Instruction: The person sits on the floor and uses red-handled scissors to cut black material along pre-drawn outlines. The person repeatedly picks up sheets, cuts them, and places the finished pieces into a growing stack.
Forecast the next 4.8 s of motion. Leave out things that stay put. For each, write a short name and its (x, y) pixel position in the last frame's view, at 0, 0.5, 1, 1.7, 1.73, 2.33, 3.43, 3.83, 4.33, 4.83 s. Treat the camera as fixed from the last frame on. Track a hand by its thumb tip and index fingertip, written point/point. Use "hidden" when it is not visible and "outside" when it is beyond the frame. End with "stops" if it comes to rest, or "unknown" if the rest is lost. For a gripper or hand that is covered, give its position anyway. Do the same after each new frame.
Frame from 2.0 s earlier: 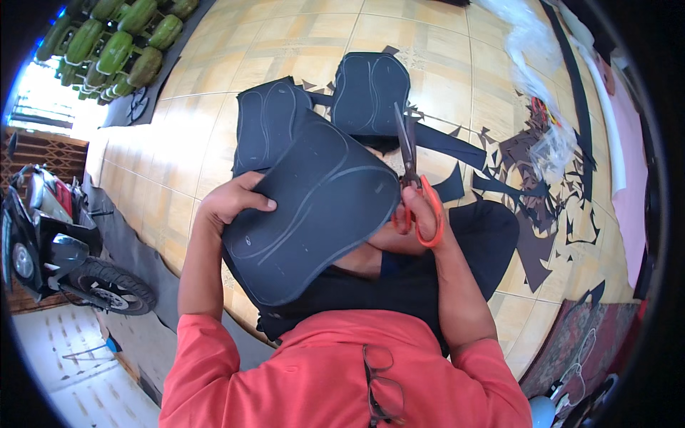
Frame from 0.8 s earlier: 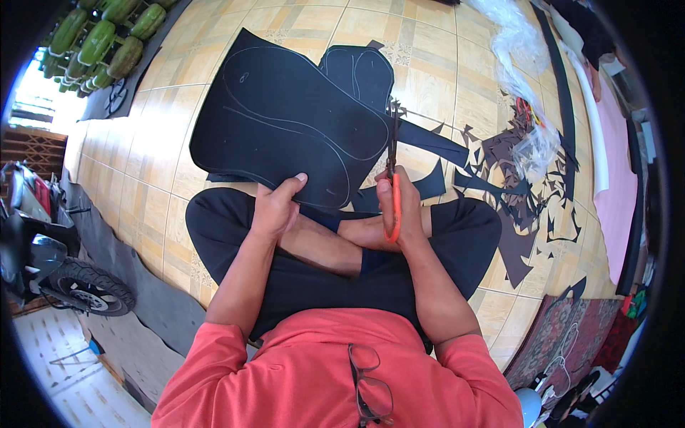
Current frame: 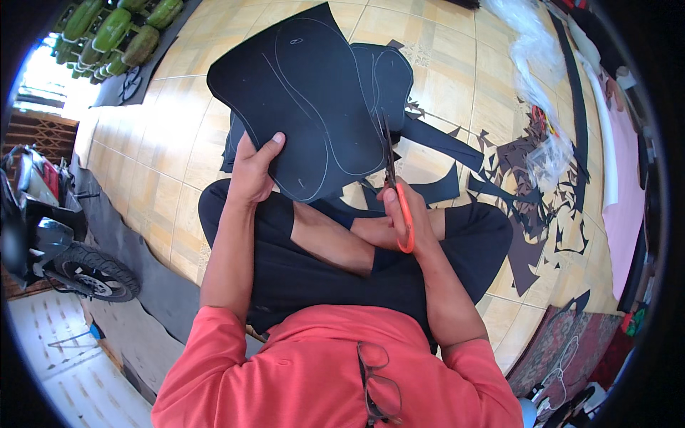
red-handled scissors: (393, 184) (411, 179) (412, 183) (401, 193) (401, 192) (439, 167) (426, 164) (422, 164) (415, 164) (410, 168)
black sheet with two sole outlines: (305, 105) (347, 152) (352, 166) (328, 187) (332, 189) (394, 87) (403, 65) stops
black sheet with two sole outlines: (269, 108) (269, 108) (269, 108) (269, 108) (269, 108) (269, 108) (269, 108) (278, 106) (257, 64) (358, 61)
left hand: (284, 135)/(282, 114) (291, 160)/(294, 142) (291, 169)/(299, 153) (274, 177)/(280, 163) (276, 178)/(281, 164) (336, 92)/(338, 87) (316, 109)/(291, 97) (274, 134)/(247, 130) (240, 89)/(236, 81) (309, 143)/(306, 116)
right hand: (389, 189)/(388, 199) (401, 183)/(402, 189) (400, 188)/(409, 198) (395, 202)/(402, 213) (394, 199)/(401, 212) (441, 167)/(419, 188) (423, 161)/(410, 187) (416, 162)/(407, 187) (407, 165)/(401, 187) (400, 172)/(399, 180)

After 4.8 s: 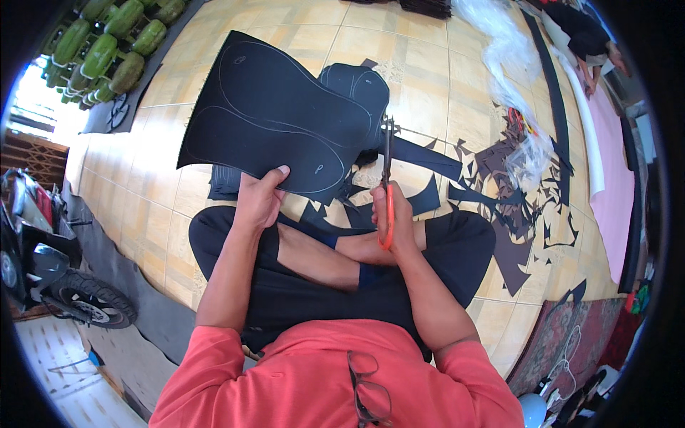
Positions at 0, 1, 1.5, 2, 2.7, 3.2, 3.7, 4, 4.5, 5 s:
red-handled scissors: (385, 184) (379, 192) (392, 188) (392, 197) (392, 186) (390, 181) (389, 185) (398, 187) (384, 197) (377, 201)
black sheet with two sole outlines: (280, 123) (279, 131) (311, 177) (303, 193) (299, 145) (301, 151) (285, 143) (305, 150) (272, 129) (275, 137)
left hand: (285, 169)/(282, 143) (271, 169)/(272, 145) (263, 191)/(275, 159) (251, 188)/(270, 163) (351, 221)/(331, 178) (316, 186)/(324, 175) (278, 173)/(271, 159) (283, 178)/(281, 176) (250, 153)/(250, 134) (246, 152)/(248, 133)
right hand: (375, 189)/(376, 197) (374, 197)/(373, 212) (383, 194)/(382, 198) (383, 203)/(387, 215) (394, 189)/(378, 211) (386, 183)/(372, 197) (382, 190)/(379, 203) (385, 189)/(388, 195) (381, 203)/(382, 218) (375, 207)/(375, 225)

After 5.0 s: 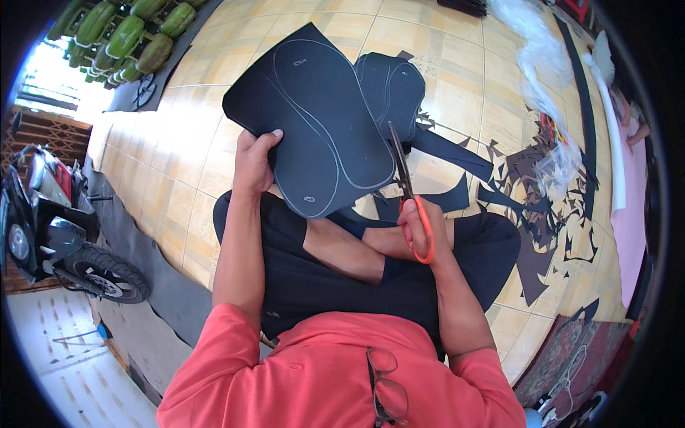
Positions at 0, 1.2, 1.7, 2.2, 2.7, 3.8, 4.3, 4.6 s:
red-handled scissors: (410, 195) (404, 198) (402, 201) (450, 176) (443, 172) (432, 170) stops
black sheet with two sole outlines: (312, 120) (322, 204) (318, 210) (349, 154) (391, 98) (376, 94) stops
black sheet with two sole outlines: (286, 98) (286, 98) (286, 98) (286, 98) (286, 98) (286, 98) (275, 125) (263, 99)
left hand: (280, 134)/(282, 116) (291, 180)/(291, 169) (287, 185)/(291, 172) (319, 132)/(325, 125) (350, 131)/(337, 124) (330, 116)/(315, 116) (284, 145)/(257, 135) (274, 110)/(266, 103)
right hand: (408, 200)/(405, 218) (396, 205)/(401, 208) (397, 207)/(403, 221) (456, 176)/(431, 197) (442, 170)/(423, 194) (429, 170)/(416, 194) (422, 173)/(414, 196) (420, 173)/(412, 196)

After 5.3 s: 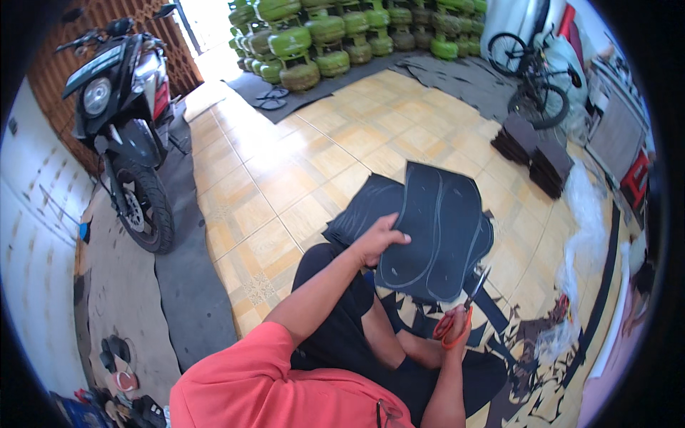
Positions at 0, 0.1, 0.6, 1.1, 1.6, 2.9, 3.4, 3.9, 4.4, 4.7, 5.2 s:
red-handled scissors: (467, 305) (469, 302) (479, 265) (481, 219) (427, 159) (465, 277) (464, 283) (464, 285) (463, 283) (453, 281) (462, 284)
black sheet with two sole outlines: (431, 232) (421, 243) (103, 304) (171, 294) (134, 262) (352, 287) (353, 291) (361, 289) (357, 280) (348, 277) (385, 207)
left hand: (408, 239)/(414, 221) (406, 247)/(416, 230) (333, 253)/(350, 224) (287, 276)/(314, 243) (229, 224)/(276, 218) unknown
right hand: (463, 305)/(449, 313) (465, 302)/(453, 310) (470, 272)/(457, 272) (457, 236)/(451, 216) (387, 194)/(389, 179) (438, 285)/(454, 266) (439, 291)/(452, 270) (440, 291)/(451, 275) (434, 288)/(444, 272) (426, 286)/(433, 271) (445, 286)/(434, 288)

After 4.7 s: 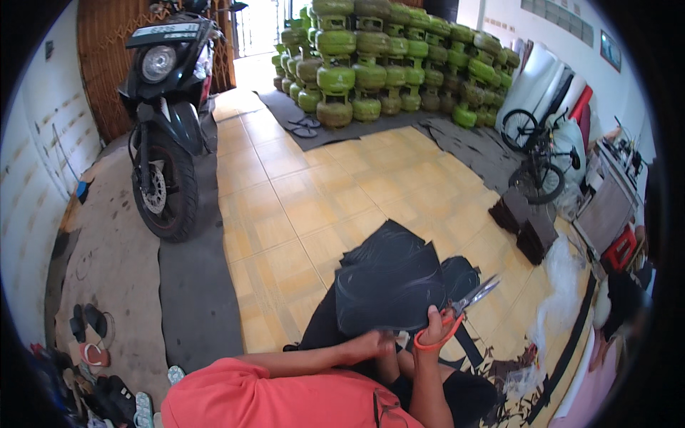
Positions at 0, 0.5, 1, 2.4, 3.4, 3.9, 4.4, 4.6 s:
red-handled scissors: (455, 309) (462, 311) (470, 314) (466, 336) (464, 363) (466, 357) stops
black sheet with two sole outlines: (390, 292) (477, 252) (516, 265) (500, 298) (488, 294) (503, 274) stops
left hand: (396, 345)/(401, 340) (406, 275)/(404, 254) (415, 283)/(414, 262) (402, 304)/(407, 294) (424, 286)/(426, 280) (377, 269)/(369, 253) (372, 279)/(369, 265) (376, 270)/(372, 261)
right hand: (436, 310)/(440, 301) (451, 311)/(441, 313) (463, 313)/(458, 317) (460, 335)/(459, 339) (467, 363)/(446, 371) (472, 358)/(452, 364) stops

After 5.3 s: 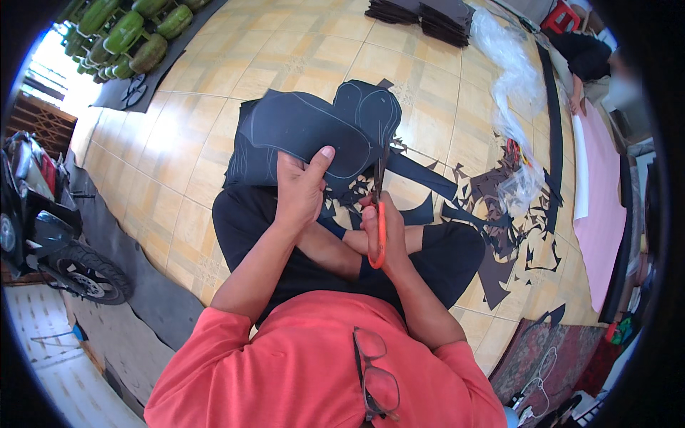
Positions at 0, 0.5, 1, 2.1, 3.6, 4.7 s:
red-handled scissors: (378, 199) (380, 204) (378, 213) (386, 220) (390, 211) (408, 204)
narrow black piece with one sole outline: (312, 133) (307, 129) (318, 129) (338, 148) (345, 218) (318, 240)
left hand: (330, 146)/(313, 127) (333, 148)/(305, 118) (332, 161)/(307, 111) (331, 158)/(322, 119) (337, 187)/(342, 165) (331, 200)/(349, 193)
right hand: (365, 207)/(369, 206) (370, 213)/(368, 218) (375, 222)/(369, 228) (378, 231)/(373, 240) (378, 211)/(382, 212) (388, 213)/(385, 209)

